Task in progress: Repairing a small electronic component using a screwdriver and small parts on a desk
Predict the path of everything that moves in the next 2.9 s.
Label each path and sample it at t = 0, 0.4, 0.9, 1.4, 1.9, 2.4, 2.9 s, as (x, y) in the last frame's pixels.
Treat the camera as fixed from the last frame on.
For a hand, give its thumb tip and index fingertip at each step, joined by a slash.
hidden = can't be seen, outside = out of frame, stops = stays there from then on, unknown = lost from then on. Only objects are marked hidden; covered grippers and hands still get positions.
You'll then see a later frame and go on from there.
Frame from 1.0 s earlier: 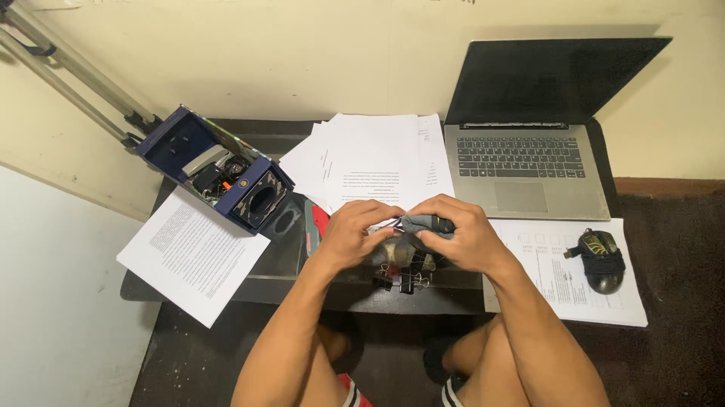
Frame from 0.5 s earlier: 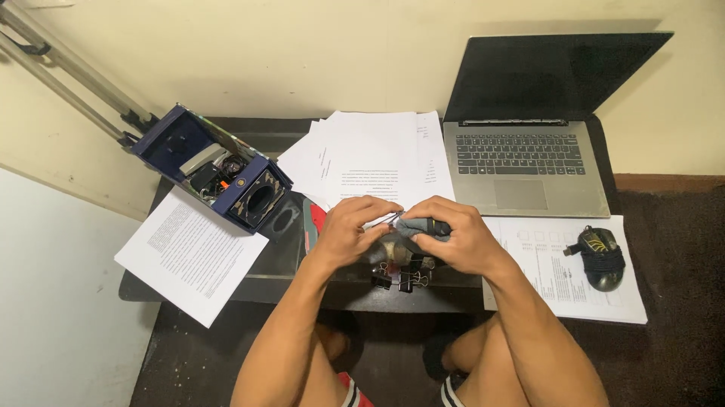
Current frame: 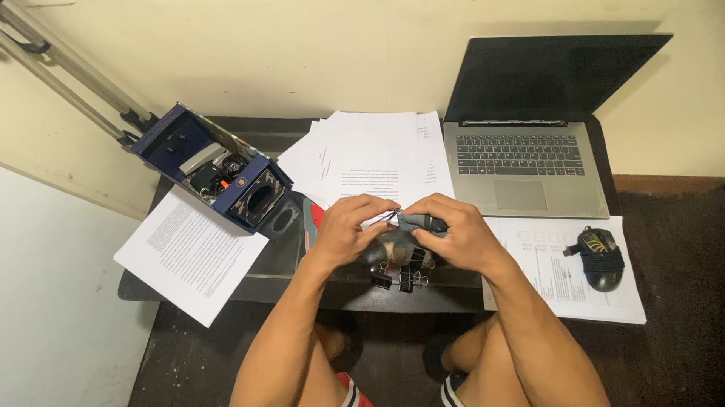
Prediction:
left hand: (393, 225)/(399, 206) (390, 224)/(398, 205) (390, 224)/(396, 205) (390, 220)/(394, 201) (393, 222)/(392, 204) (392, 223)/(396, 206) (393, 224)/(385, 210)
right hand: (413, 231)/(404, 216) (412, 233)/(402, 215) (413, 231)/(403, 212) (412, 228)/(403, 207) (413, 223)/(406, 203) stops

